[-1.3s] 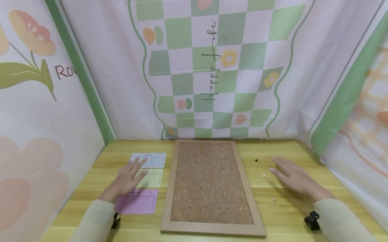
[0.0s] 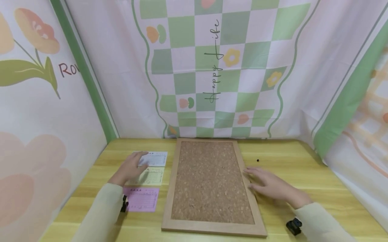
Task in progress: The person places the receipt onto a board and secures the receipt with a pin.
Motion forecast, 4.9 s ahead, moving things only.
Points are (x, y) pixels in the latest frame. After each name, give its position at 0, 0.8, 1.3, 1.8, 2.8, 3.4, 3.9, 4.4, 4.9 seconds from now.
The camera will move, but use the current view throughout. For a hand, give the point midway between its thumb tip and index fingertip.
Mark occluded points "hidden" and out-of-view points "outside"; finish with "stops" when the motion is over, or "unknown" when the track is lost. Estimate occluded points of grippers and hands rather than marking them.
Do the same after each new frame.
left hand: (156, 158) (154, 155) (149, 155) (146, 158) (148, 160) (146, 157) (143, 157) (140, 154) (139, 152)

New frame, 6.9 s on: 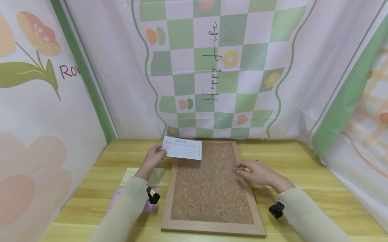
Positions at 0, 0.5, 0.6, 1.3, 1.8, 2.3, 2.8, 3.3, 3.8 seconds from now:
white paper receipt: (182, 148) (191, 149) (193, 149) (203, 150) (207, 152) (209, 153) (209, 156) stops
left hand: (173, 148) (182, 149) (184, 149) (192, 149) (197, 155) (199, 158) (198, 161) stops
right hand: (244, 168) (231, 160) (229, 158) (230, 159) (234, 159) (236, 160) stops

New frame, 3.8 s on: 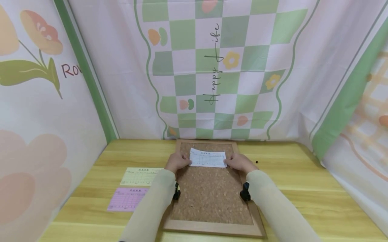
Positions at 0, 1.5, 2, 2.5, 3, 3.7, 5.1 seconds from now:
right hand: (236, 164) (236, 164) (236, 163) (242, 157) (259, 156) (266, 161) (267, 162)

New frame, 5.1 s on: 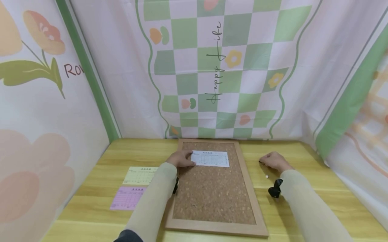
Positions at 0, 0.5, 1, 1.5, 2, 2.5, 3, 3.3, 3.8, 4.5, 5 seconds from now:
black push pin: (260, 162) (254, 156) (244, 153) (233, 151) (221, 150) (212, 151) (207, 151) stops
right hand: (269, 161) (264, 158) (253, 152) (242, 150) (230, 150) (221, 150) (217, 150) stops

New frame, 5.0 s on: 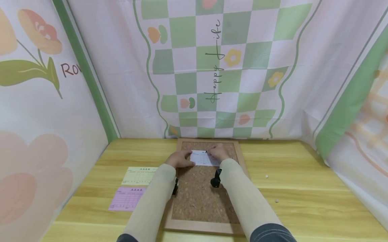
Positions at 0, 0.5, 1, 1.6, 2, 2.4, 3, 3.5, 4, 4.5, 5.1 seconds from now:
right hand: (216, 151) (216, 152) (217, 153) (216, 153) (216, 152) (220, 151) (231, 154) (240, 159) (247, 164) (249, 167) (249, 168)

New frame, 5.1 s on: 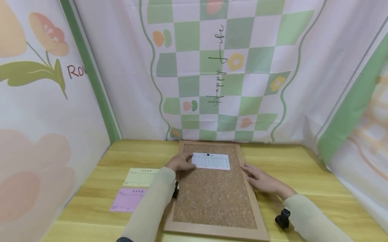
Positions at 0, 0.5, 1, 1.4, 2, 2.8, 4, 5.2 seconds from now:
left hand: (203, 159) (201, 162) (192, 163) (170, 165) (147, 171) (141, 174) stops

